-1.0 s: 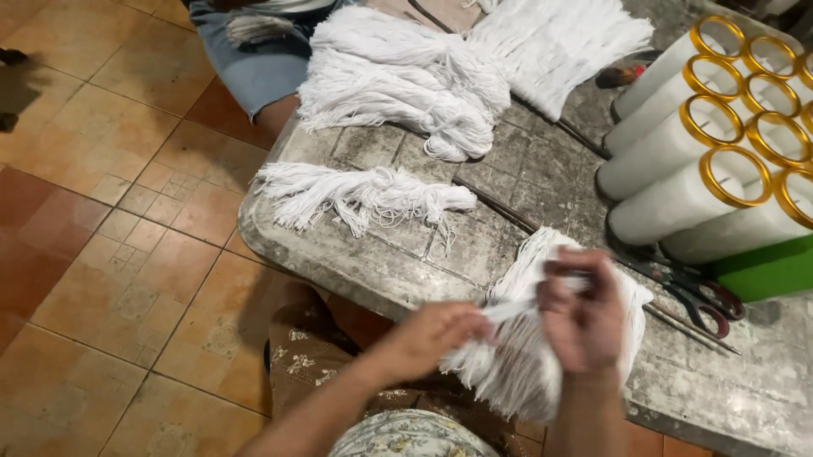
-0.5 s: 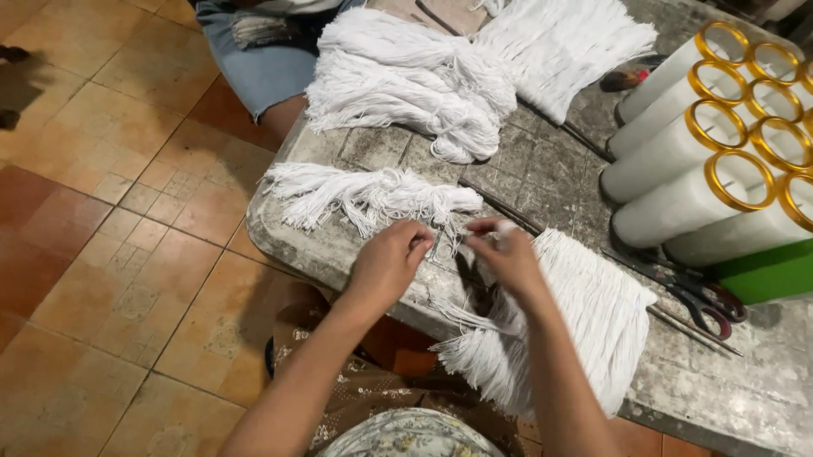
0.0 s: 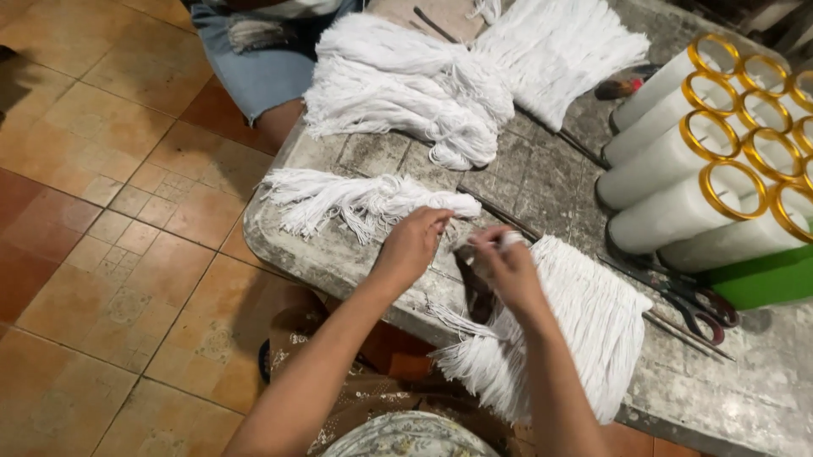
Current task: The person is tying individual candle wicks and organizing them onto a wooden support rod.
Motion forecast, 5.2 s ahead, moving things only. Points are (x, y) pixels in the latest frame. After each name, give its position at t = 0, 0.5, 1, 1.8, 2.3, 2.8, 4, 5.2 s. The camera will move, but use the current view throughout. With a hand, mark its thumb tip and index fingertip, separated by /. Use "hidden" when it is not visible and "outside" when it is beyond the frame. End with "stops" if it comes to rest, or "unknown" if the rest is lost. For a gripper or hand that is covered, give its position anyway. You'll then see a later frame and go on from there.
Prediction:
single white wick string: (457, 231) (515, 361) (532, 244) (485, 261) (468, 261) (448, 269) (517, 283) (481, 302)
small bunch of tied white wicks: (506, 311) (549, 298) (601, 282) (606, 271) (580, 266) (607, 275) (573, 280) (562, 300)
left hand: (436, 228)/(454, 218) (425, 211)/(443, 192) (460, 265)/(482, 249) (419, 255)/(413, 250) (397, 265)/(388, 263) (340, 208)/(326, 210) (521, 290)/(513, 262) (497, 302)/(508, 299)
right hand: (476, 256)/(475, 254) (585, 393)/(594, 404) (590, 240)/(600, 236) (576, 243)/(585, 241) (543, 247)/(550, 240) (575, 256)/(574, 251) (543, 280)/(564, 261) (499, 312)/(499, 301)

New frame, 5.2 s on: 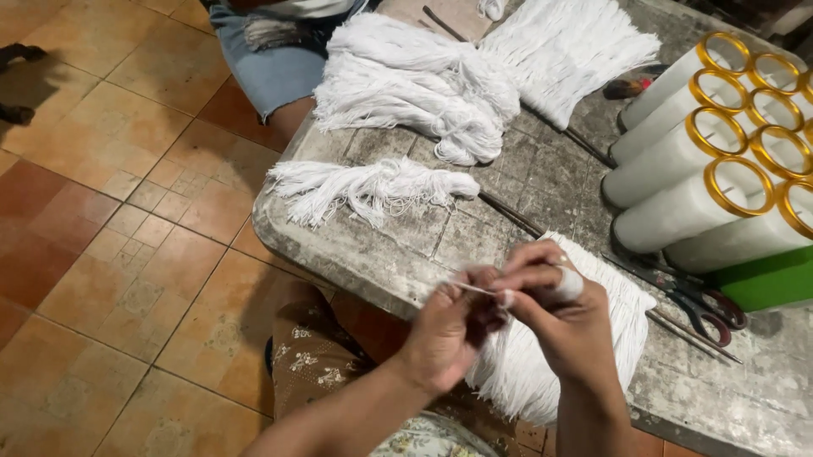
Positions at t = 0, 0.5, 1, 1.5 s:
single white wick string: (480, 289) (471, 294) (510, 285) (509, 280)
left hand: (496, 290)/(508, 289) (499, 286)/(499, 274) (508, 290)/(502, 288) (506, 281)/(505, 281)
right hand: (497, 299)/(497, 288) (511, 297)/(514, 290) (512, 285)/(515, 280) (512, 287)/(510, 289)

